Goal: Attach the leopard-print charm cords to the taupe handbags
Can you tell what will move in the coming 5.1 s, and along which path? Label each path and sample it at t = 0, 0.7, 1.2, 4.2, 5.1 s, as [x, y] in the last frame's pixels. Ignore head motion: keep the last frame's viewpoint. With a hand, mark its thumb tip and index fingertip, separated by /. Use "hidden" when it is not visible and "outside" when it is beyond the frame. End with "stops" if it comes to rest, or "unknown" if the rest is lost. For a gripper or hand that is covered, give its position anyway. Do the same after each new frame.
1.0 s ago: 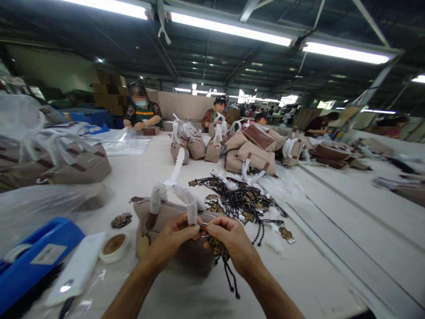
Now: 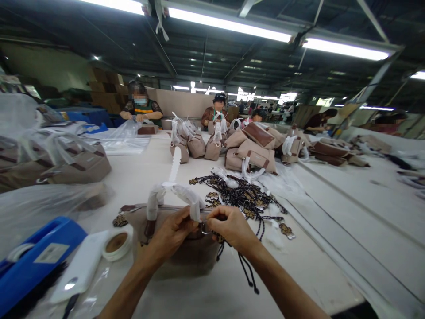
taupe handbag with white-wrapped handles: [174, 236] [177, 238] [176, 239] [182, 221] [182, 221]
leopard-print charm with black cord: [216, 236] [215, 234] [215, 230] [186, 226] [186, 226]
right hand: [209, 223]/[208, 222] [207, 221]/[206, 223] [198, 219]/[202, 217] unknown

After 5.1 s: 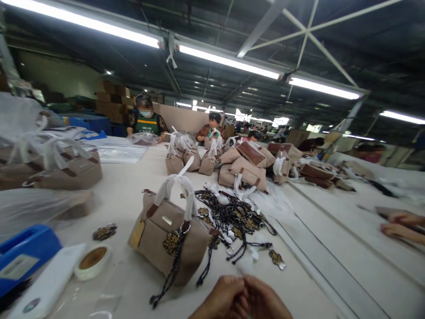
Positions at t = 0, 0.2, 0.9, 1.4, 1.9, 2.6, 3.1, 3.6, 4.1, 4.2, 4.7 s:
leopard-print charm with black cord: [171, 242] [171, 242] [171, 242] [175, 240] [177, 241] [174, 246] [175, 248] [173, 250] [171, 263] [171, 264] [178, 255]
left hand: [249, 278]/[249, 297] [247, 306]/[244, 317] unknown
right hand: [246, 274]/[244, 280] [254, 261]/[257, 264] unknown

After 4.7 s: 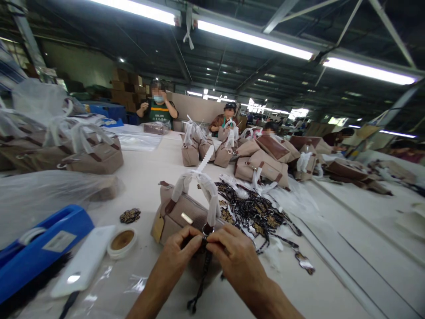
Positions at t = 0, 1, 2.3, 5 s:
taupe handbag with white-wrapped handles: [187, 223] [174, 224] [182, 231] [179, 226]
leopard-print charm with black cord: [203, 246] [200, 238] [219, 258] [220, 234]
left hand: [202, 237]/[202, 243] [190, 217]/[192, 228] [206, 243]/[203, 236] [202, 242]/[206, 244]
right hand: [210, 241]/[208, 247] [207, 231]/[198, 224] [207, 229]/[201, 222] unknown

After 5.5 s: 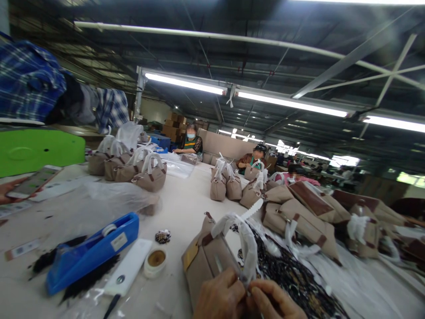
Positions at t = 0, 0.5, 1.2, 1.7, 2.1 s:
taupe handbag with white-wrapped handles: [211, 261] [213, 258] [224, 272] [223, 263] [222, 260]
leopard-print charm with black cord: [246, 306] [246, 311] [229, 298] outside outside
left hand: [243, 299]/[245, 297] [246, 287]/[242, 295] [229, 275]/[226, 276] [234, 283]/[229, 286] [231, 285]/[226, 287]

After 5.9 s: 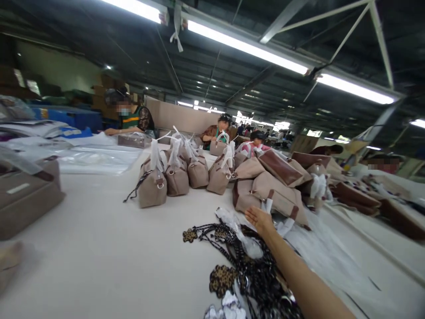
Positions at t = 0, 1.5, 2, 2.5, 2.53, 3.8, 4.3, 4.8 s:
taupe handbag with white-wrapped handles: [220, 176] [220, 180] [237, 194] [210, 288] [203, 311] outside outside outside
right hand: [248, 203]/[247, 204] [226, 178]/[228, 176] [257, 171]/[261, 172] [280, 264]/[291, 259] [275, 286]/[286, 282] outside outside outside

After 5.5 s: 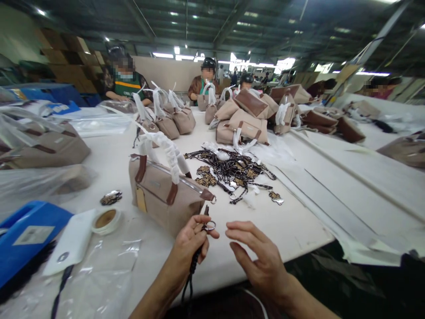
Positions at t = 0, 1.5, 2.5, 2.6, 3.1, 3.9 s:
leopard-print charm with black cord: [199, 244] [173, 276] [171, 272] [171, 269] [180, 257] [192, 260]
left hand: [209, 228]/[208, 221] [165, 264]/[181, 257] [173, 253]/[183, 244] [169, 248]/[182, 243] [184, 248]/[189, 238] [185, 238]/[184, 245]
right hand: [236, 245]/[226, 236] [180, 259]/[183, 257] [186, 250]/[186, 246] [188, 247]/[187, 243] [191, 239]/[192, 238] [195, 234]/[196, 233]

